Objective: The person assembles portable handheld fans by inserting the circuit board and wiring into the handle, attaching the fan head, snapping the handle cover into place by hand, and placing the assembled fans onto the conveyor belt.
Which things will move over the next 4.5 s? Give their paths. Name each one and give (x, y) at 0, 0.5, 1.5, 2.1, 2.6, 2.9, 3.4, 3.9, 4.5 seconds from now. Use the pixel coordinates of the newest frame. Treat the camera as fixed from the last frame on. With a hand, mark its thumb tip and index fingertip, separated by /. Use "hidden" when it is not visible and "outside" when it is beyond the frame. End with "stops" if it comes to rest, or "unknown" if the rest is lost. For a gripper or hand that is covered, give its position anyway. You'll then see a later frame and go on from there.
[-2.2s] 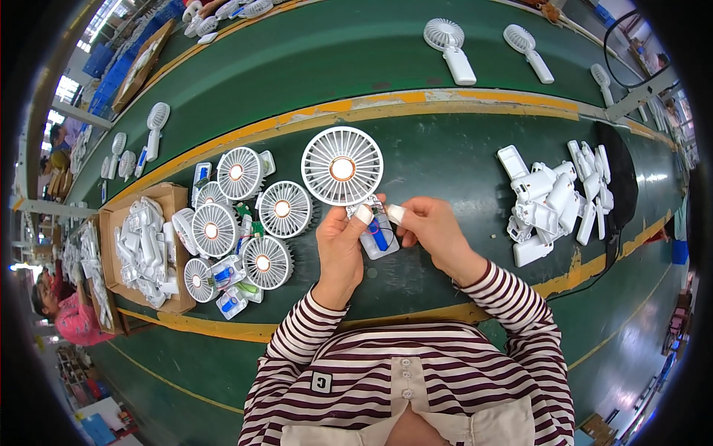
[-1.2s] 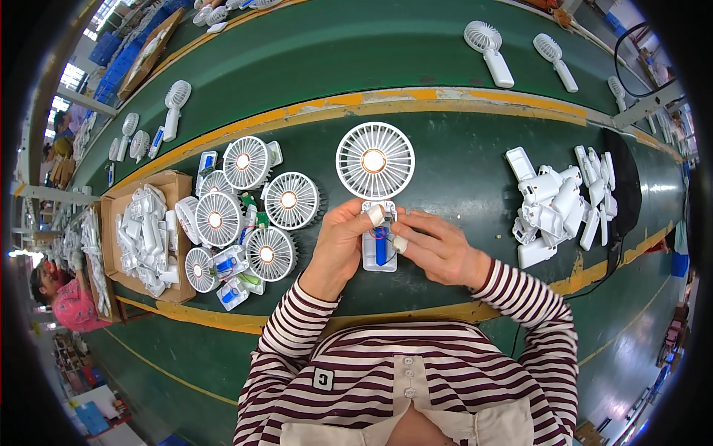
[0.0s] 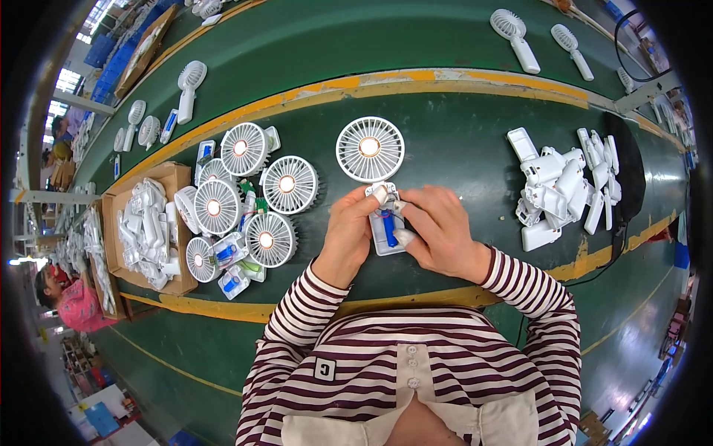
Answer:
white handheld fan: (377, 178) (375, 191) (394, 194) (385, 190) (370, 187) (377, 191) (384, 195) stops
white handle cover: hidden hidden (541, 172) (487, 196) (430, 194) stops
left hand: (381, 192)/(391, 186) (375, 203)/(386, 197) (392, 200)/(405, 201) (392, 201)/(402, 197) (378, 199)/(388, 191) (383, 202)/(392, 193) (387, 206)/(398, 200) (394, 233)/(398, 207) (389, 224)/(398, 211)
right hand: (407, 232)/(402, 211) (394, 223)/(400, 214) (560, 177)/(543, 155) (499, 218)/(506, 179) (411, 266)/(413, 228) (419, 267)/(405, 250) (421, 241)/(413, 213) (411, 219)/(407, 211) (411, 224)/(410, 216)

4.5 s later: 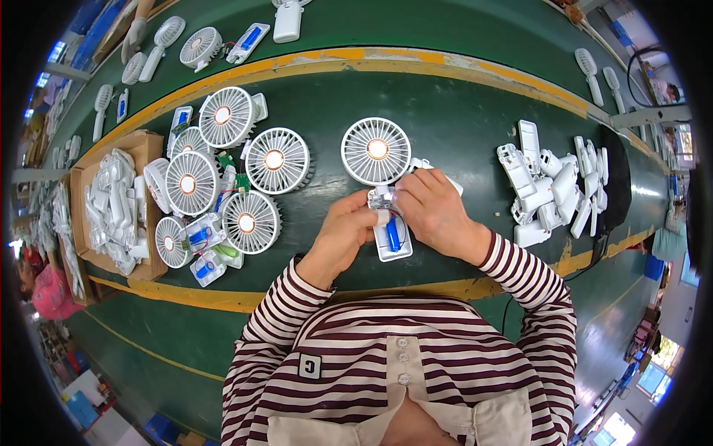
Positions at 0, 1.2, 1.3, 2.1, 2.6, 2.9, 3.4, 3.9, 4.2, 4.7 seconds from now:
white handheld fan: (382, 183) (395, 190) (396, 191) (397, 187) (390, 180) (391, 182) stops
white handle cover: (437, 176) (443, 193) (444, 194) (446, 193) (450, 192) (450, 192) (447, 193) (441, 220) (413, 225) (409, 221)
left hand: (383, 211)/(391, 197) (397, 205)/(403, 202) (398, 206)/(404, 202) (402, 223)/(405, 200) (389, 189)/(400, 187) (391, 191)/(400, 188) (394, 196)/(401, 194) (382, 180)/(406, 190) (380, 177)/(410, 187) (382, 177)/(411, 188)
right hand: (406, 213)/(407, 204) (445, 212)/(459, 182) (444, 213)/(460, 183) (449, 217)/(466, 184) (419, 273)/(423, 240) (417, 262)/(408, 246) (451, 225)/(463, 193) (442, 245)/(458, 202) (422, 252)/(431, 210) (414, 249)/(427, 217)

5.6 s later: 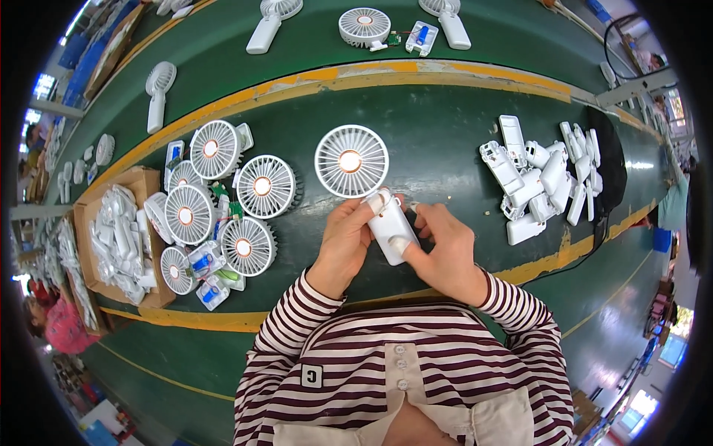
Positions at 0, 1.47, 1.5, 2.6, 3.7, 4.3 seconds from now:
white handheld fan: (367, 188) (387, 188) (386, 183) (428, 18) stops
white handle cover: (391, 227) (405, 224) (404, 219) (451, 34) stops
round white fan head: (364, 26) (364, 26) (364, 26) (445, 25) (442, 219) (477, 186)
fan handle with blue battery: (421, 38) (421, 38) (421, 38) (491, 47) (370, 191) (358, 210)
left hand: (378, 199)/(390, 194) (395, 212)/(394, 187) (393, 207)/(394, 183) (368, 182)/(375, 178) (358, 194)/(334, 158) (358, 212)/(362, 190)
right hand: (400, 242)/(414, 212) (390, 229)/(389, 211) (389, 226)/(388, 208) (429, 32)/(467, 11) (440, 231)/(466, 186) (476, 187)/(501, 142)

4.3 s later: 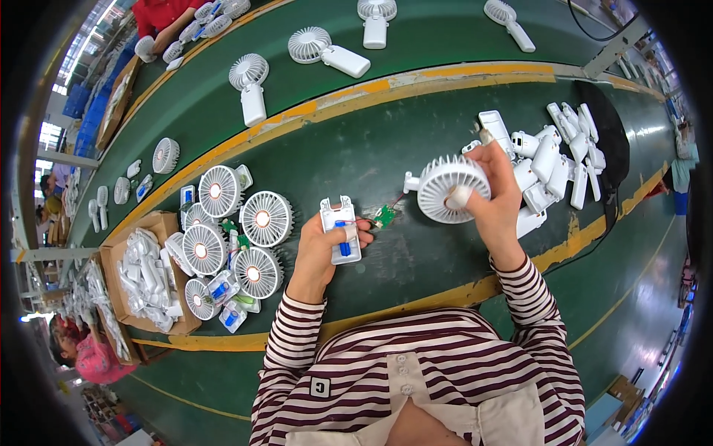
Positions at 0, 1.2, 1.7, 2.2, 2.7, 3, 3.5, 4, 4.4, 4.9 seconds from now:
round white fan head: (452, 190) (379, 183) (325, 170) (359, 174) (359, 177) (346, 168) (346, 172) (347, 178) stops
fan handle with blue battery: (341, 230) (368, 252) (346, 244) (362, 253) (361, 248) (367, 237) (370, 240) stops
left hand: (350, 231)/(353, 210) (382, 226)/(385, 220) (342, 204)/(353, 208) (367, 217)/(375, 216) (362, 217)/(376, 214) (353, 208)/(371, 200) (357, 209)/(373, 201) (348, 206)/(367, 204) stops
right hand: (454, 190)/(475, 140) (356, 171)/(336, 148) (379, 232)/(379, 219) (371, 227)/(363, 216) (383, 233)/(380, 229) (386, 236)/(383, 233) (387, 227)/(384, 224) (390, 217)/(383, 211) stops

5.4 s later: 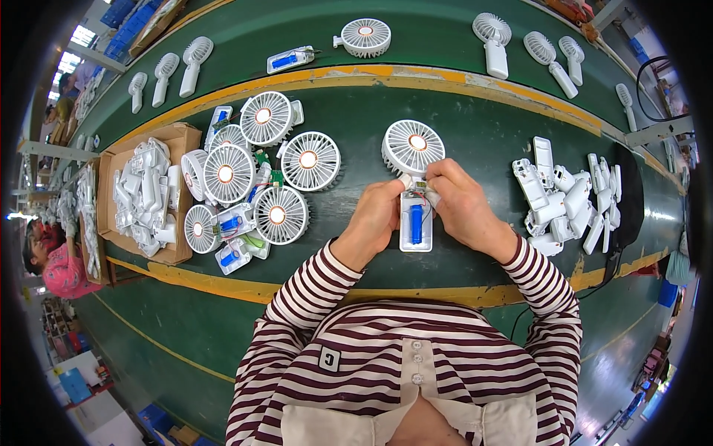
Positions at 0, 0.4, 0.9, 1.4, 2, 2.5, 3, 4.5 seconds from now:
round white fan head: (413, 148) (411, 152) (410, 154) (407, 154) (389, 142) (387, 139) (388, 151) (396, 153)
white handle cover: hidden hidden hidden hidden (532, 184) (532, 184) hidden (476, 189)
round white fan head: (365, 37) (365, 37) (365, 37) (365, 37) (365, 37) (365, 37) (471, 46) (339, 111)
fan handle with blue battery: (290, 59) (290, 59) (290, 59) (290, 59) (290, 59) (290, 59) (391, 51) (345, 194)
left hand: (403, 180)/(421, 184) (406, 188)/(418, 189) (413, 204)/(420, 198) (408, 199)/(417, 196) (412, 189)/(416, 173) (403, 187)/(409, 178) (401, 192)/(408, 192) (407, 197)/(415, 194)
right hand: (438, 200)/(434, 192) (430, 209)/(429, 197) (428, 216)/(427, 204) (425, 205)/(429, 203) (427, 200)/(426, 186) (417, 195)/(419, 177) (408, 61)/(410, 47) (477, 204)/(492, 168)

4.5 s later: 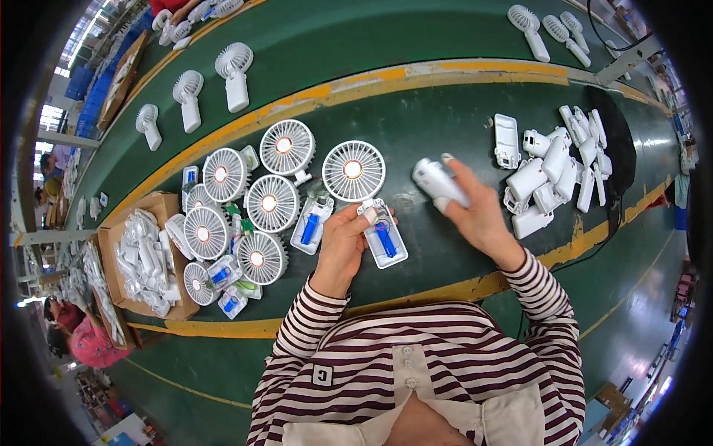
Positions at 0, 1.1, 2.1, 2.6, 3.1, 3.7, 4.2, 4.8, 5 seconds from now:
round white fan head: (353, 171) (368, 188) (363, 189) (362, 187) (365, 174) (370, 177) (432, 41) (440, 9) (440, 9)
fan handle with blue battery: (382, 234) (401, 248) (389, 243) (392, 242) (403, 237) (408, 237) (466, 98) (466, 40) (466, 40)
white handle cover: (440, 185) (448, 208) (400, 239) (400, 239) (405, 236) (409, 236) (465, 98) (466, 40) (466, 40)
left hand: (373, 212)/(382, 205) (404, 223)/(413, 219) unknown
right hand: (446, 199)/(452, 158) (459, 225)/(468, 193) (418, 259)/(424, 225) (416, 259)/(421, 226) (402, 245)/(404, 234) (402, 242)/(398, 225) (457, 113)/(463, 98) (421, 57)/(430, 34) (317, 135)/(319, 94)

